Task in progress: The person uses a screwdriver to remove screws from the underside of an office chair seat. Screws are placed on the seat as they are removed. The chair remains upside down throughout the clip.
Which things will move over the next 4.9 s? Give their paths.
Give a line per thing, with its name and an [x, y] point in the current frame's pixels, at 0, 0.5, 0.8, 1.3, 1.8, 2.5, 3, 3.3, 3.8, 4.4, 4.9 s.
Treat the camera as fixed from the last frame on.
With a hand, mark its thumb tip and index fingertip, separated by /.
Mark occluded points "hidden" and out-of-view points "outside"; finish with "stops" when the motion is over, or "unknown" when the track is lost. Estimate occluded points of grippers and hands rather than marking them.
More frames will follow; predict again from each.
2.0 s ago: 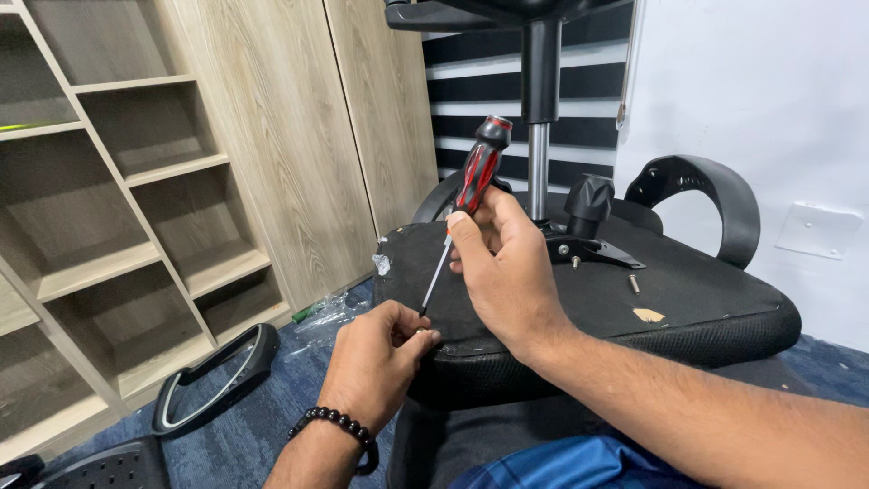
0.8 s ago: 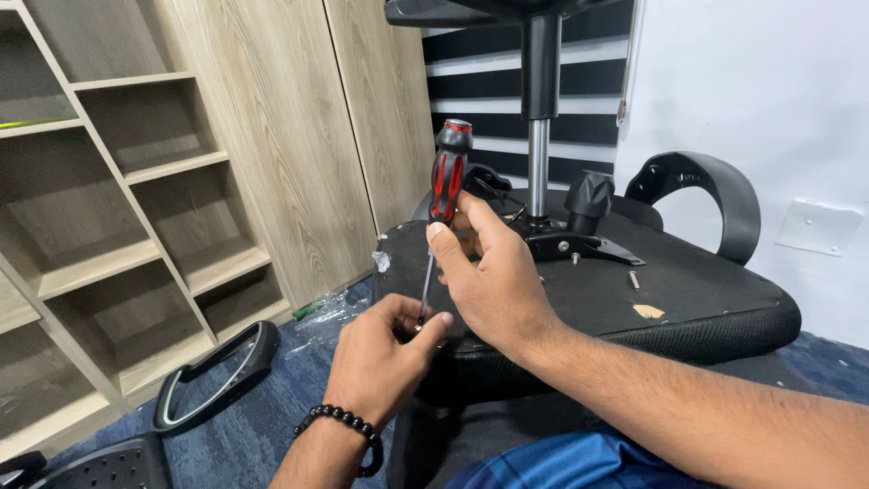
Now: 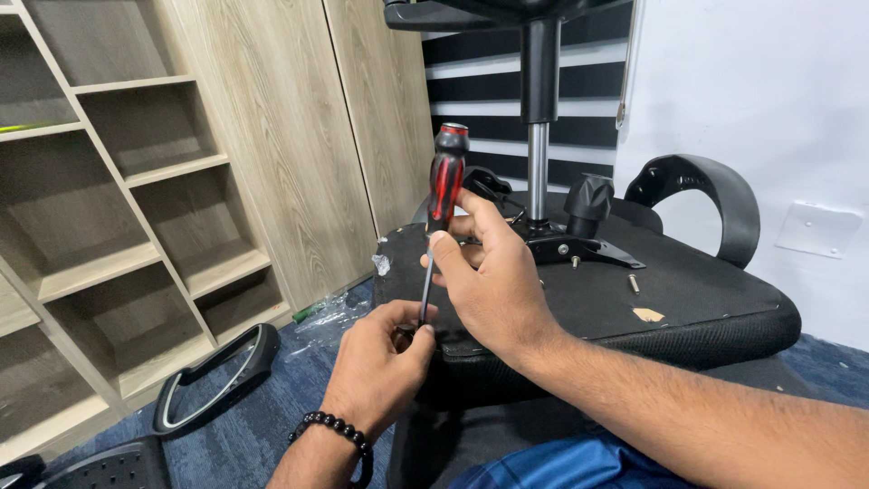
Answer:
red and black screwdriver: [439, 221] [444, 222] [448, 220] [452, 219] [451, 219] [451, 220] [454, 220] stops
right hand: [434, 236]/[442, 190] [435, 234]/[443, 194] [430, 236]/[441, 206] [442, 229]/[446, 195] [433, 235]/[445, 203] [431, 231]/[446, 197] [441, 229]/[459, 188] [431, 239]/[444, 203] [449, 236]/[446, 228] [440, 233]/[446, 217] [442, 234]/[446, 206]

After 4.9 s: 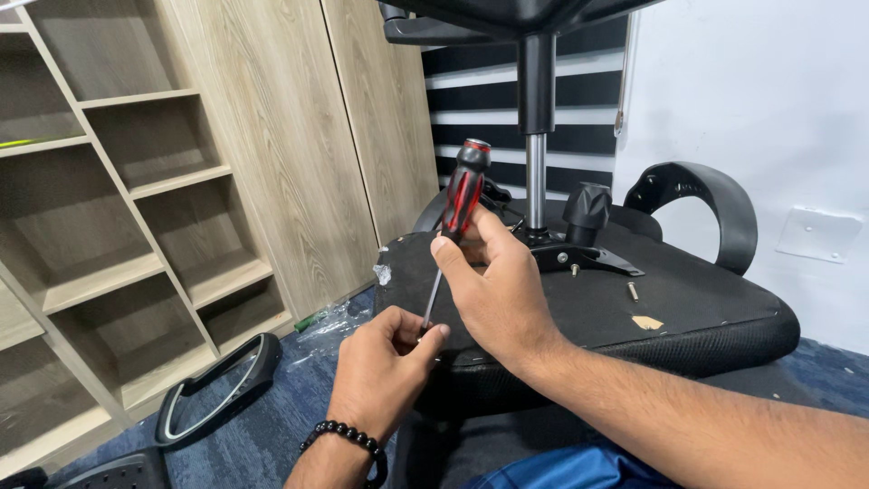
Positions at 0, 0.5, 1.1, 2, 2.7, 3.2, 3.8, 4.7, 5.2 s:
red and black screwdriver: [454, 231] [454, 231] [437, 229] [413, 221] [437, 230] [444, 224] stops
left hand: [443, 332]/[426, 338] [431, 335]/[433, 331] [430, 333]/[432, 332] [437, 334]/[430, 320] [434, 328]/[423, 334] [433, 337]/[434, 322] [446, 336]/[413, 344] [434, 330]/[432, 331] [444, 325]/[426, 341]
right hand: [439, 242]/[443, 214] [438, 246]/[449, 215] [426, 244]/[456, 203] [403, 231]/[410, 200] [410, 241]/[431, 225] [423, 236]/[438, 202] [424, 240]/[433, 221] [437, 228]/[438, 210] [424, 234]/[433, 214]

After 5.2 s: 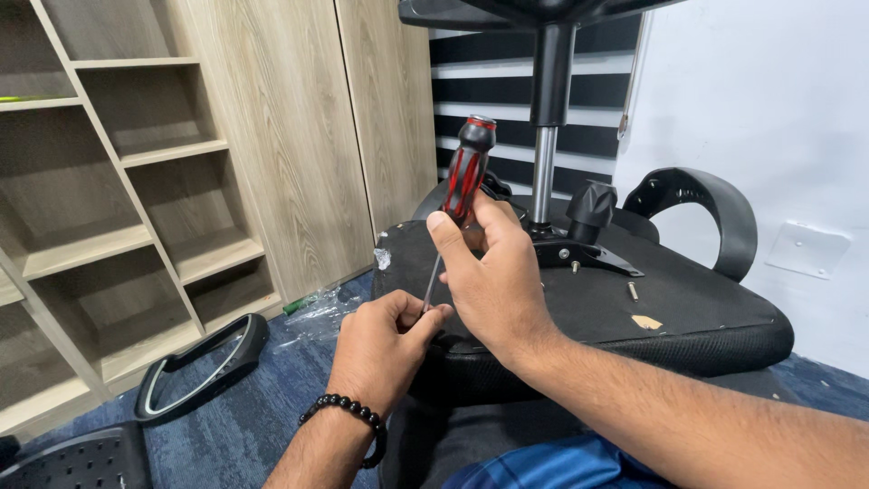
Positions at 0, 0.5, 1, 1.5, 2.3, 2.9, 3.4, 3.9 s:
left hand: [446, 313]/[426, 329] [435, 316]/[439, 316] [447, 322]/[425, 330] [446, 317]/[423, 329] [442, 319]/[416, 330] [440, 320]/[428, 320] [453, 320]/[422, 330] [436, 320]/[430, 313]
right hand: [435, 218]/[443, 199] [439, 220]/[448, 202] [438, 222]/[458, 195] [447, 215]/[450, 199] [442, 222]/[465, 186] [422, 224]/[435, 198] [431, 225]/[450, 191] [435, 218]/[460, 192]

